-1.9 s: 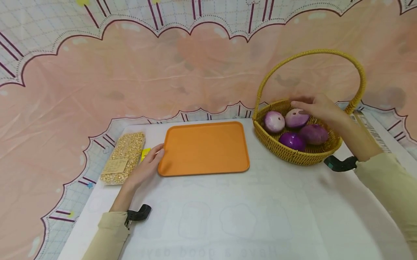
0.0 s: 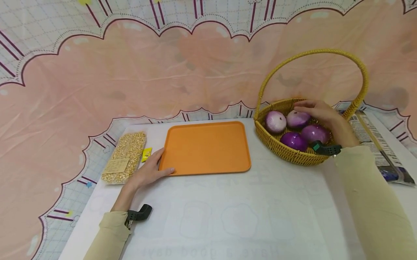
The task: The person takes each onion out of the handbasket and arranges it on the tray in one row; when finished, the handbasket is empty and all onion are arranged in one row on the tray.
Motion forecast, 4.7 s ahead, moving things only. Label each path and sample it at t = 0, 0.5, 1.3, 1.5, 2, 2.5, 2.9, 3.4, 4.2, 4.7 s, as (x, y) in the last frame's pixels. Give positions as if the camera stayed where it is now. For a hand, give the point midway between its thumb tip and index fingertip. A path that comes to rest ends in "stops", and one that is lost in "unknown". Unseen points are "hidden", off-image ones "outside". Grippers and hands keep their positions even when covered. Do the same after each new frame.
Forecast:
purple and white onion: (298, 118) (298, 119) (299, 119) (299, 119) (299, 119) (299, 119) (299, 116) (299, 111) (299, 104) (296, 97)
right hand: (289, 107) (288, 112) (287, 114) (287, 113) (286, 115) (286, 115) (288, 112) (290, 105) (292, 96) (289, 89)

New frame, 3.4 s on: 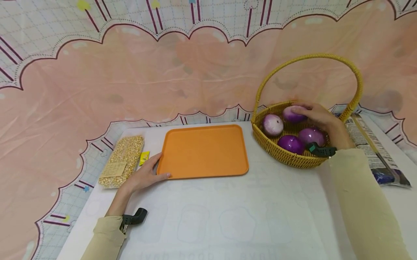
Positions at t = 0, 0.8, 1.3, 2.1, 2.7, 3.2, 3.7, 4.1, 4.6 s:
purple and white onion: (295, 114) (295, 107) (292, 100) (285, 102) (280, 108) (276, 112) (273, 114) (271, 115) (268, 115)
right hand: (287, 108) (288, 99) (285, 92) (278, 92) (274, 99) (270, 104) (265, 107) (262, 107) (259, 106)

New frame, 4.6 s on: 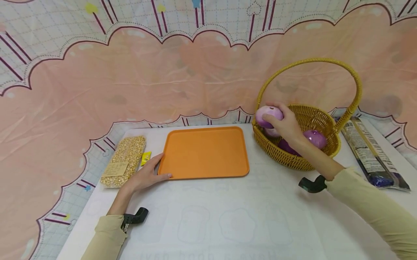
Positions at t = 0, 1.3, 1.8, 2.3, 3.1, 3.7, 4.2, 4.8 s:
purple and white onion: (269, 117) (261, 119) (254, 121) (249, 123) (228, 121) (224, 121) (220, 122) (214, 123)
right hand: (260, 109) (252, 112) (246, 115) (239, 116) (219, 115) (215, 115) (211, 116) (206, 116)

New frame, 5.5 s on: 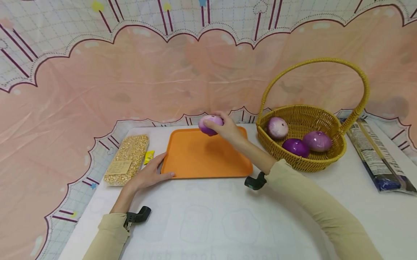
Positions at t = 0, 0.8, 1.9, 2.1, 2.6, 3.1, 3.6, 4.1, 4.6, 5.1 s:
purple and white onion: (211, 125) (204, 127) (195, 131) (192, 133) (189, 137) (188, 137) (188, 136) (188, 135) (185, 134) (181, 133)
right hand: (204, 117) (197, 120) (188, 124) (185, 126) (182, 129) (181, 130) (181, 129) (181, 128) (179, 127) (174, 126)

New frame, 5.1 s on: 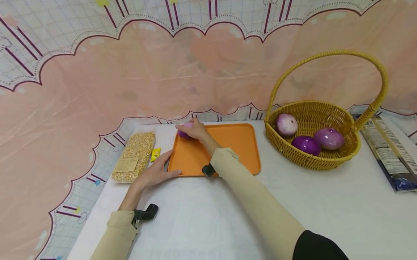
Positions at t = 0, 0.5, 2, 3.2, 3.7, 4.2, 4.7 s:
right hand: (180, 124) (179, 125) (179, 127) (178, 127) (180, 125) (187, 123) (200, 119)

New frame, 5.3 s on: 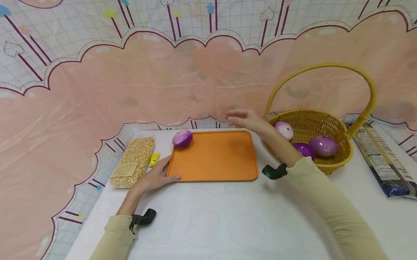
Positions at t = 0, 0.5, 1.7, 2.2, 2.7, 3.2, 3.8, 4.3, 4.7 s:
right hand: (223, 116) (241, 106) (252, 112) (261, 117) (267, 112) (263, 116) (266, 120) (270, 125) (274, 128)

